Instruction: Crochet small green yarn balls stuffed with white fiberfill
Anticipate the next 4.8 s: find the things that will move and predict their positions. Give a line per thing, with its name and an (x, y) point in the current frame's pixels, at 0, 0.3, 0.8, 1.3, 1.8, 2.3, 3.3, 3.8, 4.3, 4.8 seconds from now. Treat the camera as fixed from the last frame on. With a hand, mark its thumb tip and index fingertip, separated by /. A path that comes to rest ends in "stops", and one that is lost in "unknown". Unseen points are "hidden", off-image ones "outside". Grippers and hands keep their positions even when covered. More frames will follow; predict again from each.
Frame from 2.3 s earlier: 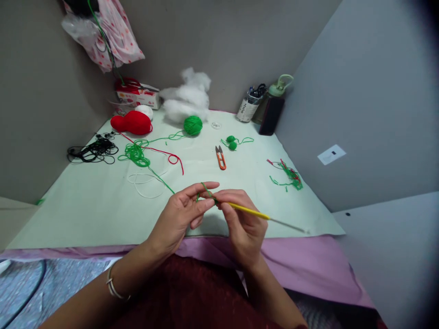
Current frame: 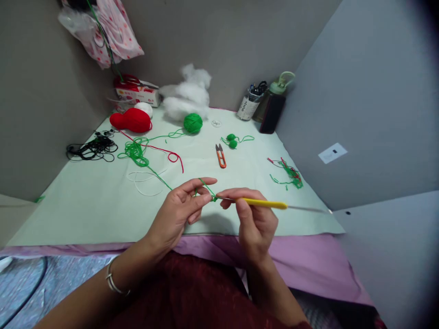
yellow-handled crochet hook: (269, 204) (253, 230) (243, 238) (261, 208) (269, 211) (264, 196) (228, 237) (263, 202) (239, 237) (262, 198)
left hand: (216, 194)/(217, 181) (218, 193)/(217, 179) (218, 198)/(216, 180) (221, 202)/(222, 185) (216, 196)/(220, 185) (216, 196)/(220, 187) (220, 197)/(222, 185) stops
right hand: (236, 201)/(227, 196) (223, 208)/(213, 202) (220, 210)/(211, 202) (231, 199)/(223, 197) (236, 201)/(228, 196) (240, 197)/(230, 196) (220, 207)/(211, 200) (234, 198)/(226, 196) (223, 209)/(213, 201) (238, 196)/(228, 196)

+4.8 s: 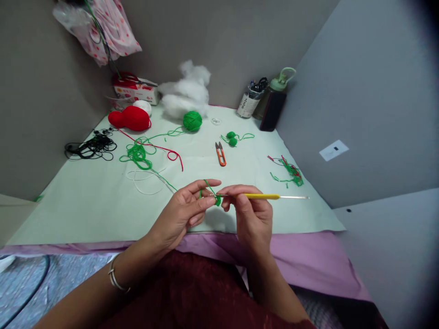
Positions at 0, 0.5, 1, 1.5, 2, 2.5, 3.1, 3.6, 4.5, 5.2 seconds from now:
yellow-handled crochet hook: (263, 196) (253, 228) (237, 231) (255, 204) (236, 239) (260, 209) (257, 200) (249, 205) (248, 199) (243, 204)
left hand: (221, 197)/(221, 183) (217, 196)/(221, 185) (219, 196)/(220, 184) (221, 198)/(221, 183) (217, 197)/(217, 179) (221, 199)/(222, 185) (221, 199)/(222, 186) (217, 197)/(221, 187) (208, 192)/(217, 182) (219, 200)/(214, 175)
right hand: (238, 194)/(228, 194) (226, 206)/(217, 199) (219, 206)/(210, 199) (231, 196)/(224, 195) (221, 211)/(210, 203) (226, 202)/(219, 196) (233, 195)/(227, 193) (221, 199)/(226, 198) (225, 194)/(231, 194) (216, 192)/(221, 193)

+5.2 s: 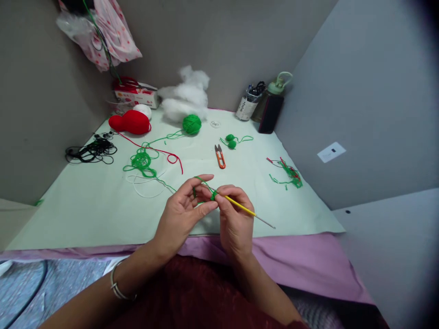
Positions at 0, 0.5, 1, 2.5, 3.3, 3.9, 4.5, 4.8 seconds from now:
yellow-handled crochet hook: (241, 207) (238, 209) (244, 205) (253, 195) (248, 209) (253, 198) (261, 216) (252, 206)
small green crochet piece with working yarn: (214, 196) (211, 196) (209, 198) (207, 202) (214, 201) (212, 199) (209, 199) (213, 203)
left hand: (218, 202)/(213, 178) (211, 195)/(210, 176) (210, 193)/(210, 174) (208, 200)/(209, 180) (214, 199)/(214, 182) (213, 198)/(216, 183) (211, 197)/(214, 184) (215, 201)/(217, 185)
right hand: (215, 195)/(220, 195) (215, 200)/(216, 196) (219, 200)/(217, 196) (231, 196)/(219, 197) (218, 203)/(209, 197) (228, 195)/(220, 195) (227, 204)/(218, 201) (225, 200)/(215, 199)

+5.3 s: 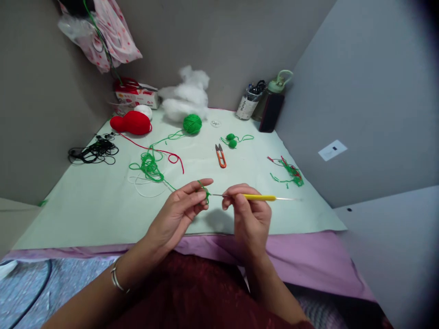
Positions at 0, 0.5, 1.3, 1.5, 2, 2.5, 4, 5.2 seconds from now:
yellow-handled crochet hook: (260, 197) (261, 196) (235, 232) (261, 207) (253, 191) (223, 236) (254, 205) (242, 236)
small green crochet piece with working yarn: (207, 196) (211, 200) (207, 198) (207, 195) (212, 204) (212, 200) (215, 201) (206, 200)
right hand: (233, 195)/(224, 195) (237, 196)/(225, 196) (216, 208)/(207, 200) (231, 199)/(221, 197) (235, 193)/(226, 198) (216, 212)/(204, 203) (230, 198)/(222, 196) (217, 214)/(206, 210)

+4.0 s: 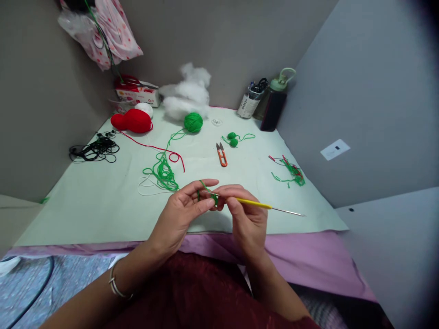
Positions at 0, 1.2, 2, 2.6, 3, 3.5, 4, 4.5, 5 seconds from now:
yellow-handled crochet hook: (254, 203) (242, 235) (256, 225) (260, 203) (257, 202) (251, 200) (226, 223) (253, 197) (203, 179)
small green crochet piece with working yarn: (215, 199) (207, 198) (209, 197) (213, 198) (212, 204) (211, 203) (202, 199) (196, 193) (161, 191)
left hand: (216, 198)/(216, 181) (207, 200)/(213, 188) (212, 196)/(215, 179) (214, 201)/(218, 187) (217, 203)/(218, 179) (215, 206)/(216, 181) (202, 191)/(206, 178) (201, 190)/(205, 179) (165, 186)/(163, 187)
right hand: (231, 197)/(223, 195) (218, 213)/(207, 208) (225, 208)/(215, 201) (231, 197)/(224, 198) (231, 198)/(223, 199) (229, 196)/(221, 199) (210, 201)/(198, 194) (219, 193)/(211, 191) (175, 215)/(170, 172)

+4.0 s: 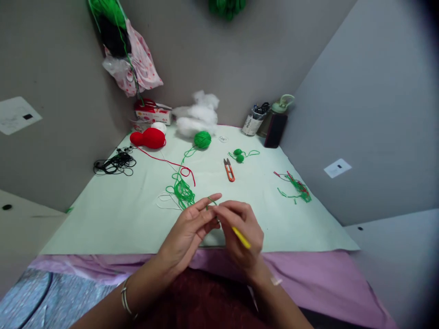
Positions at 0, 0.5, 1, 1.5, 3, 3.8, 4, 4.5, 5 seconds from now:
yellow-handled crochet hook: (241, 238) (265, 214) (222, 196) hidden (251, 225) (269, 216) (271, 236) (258, 252) (236, 259)
small green crochet piece with working yarn: (217, 214) (212, 208) (187, 206) hidden (219, 218) (218, 220) (215, 219) (215, 215) (212, 218)
left hand: (218, 206)/(219, 194) (218, 205)/(219, 194) (192, 202)/(187, 202) unknown
right hand: (225, 216)/(216, 209) (233, 209)/(226, 207) (196, 228)/(193, 189) (204, 129)/(198, 120) (224, 218)/(221, 215) (244, 215)/(235, 219) (238, 227)/(227, 227) (229, 229)/(218, 222) (220, 226)/(214, 216)

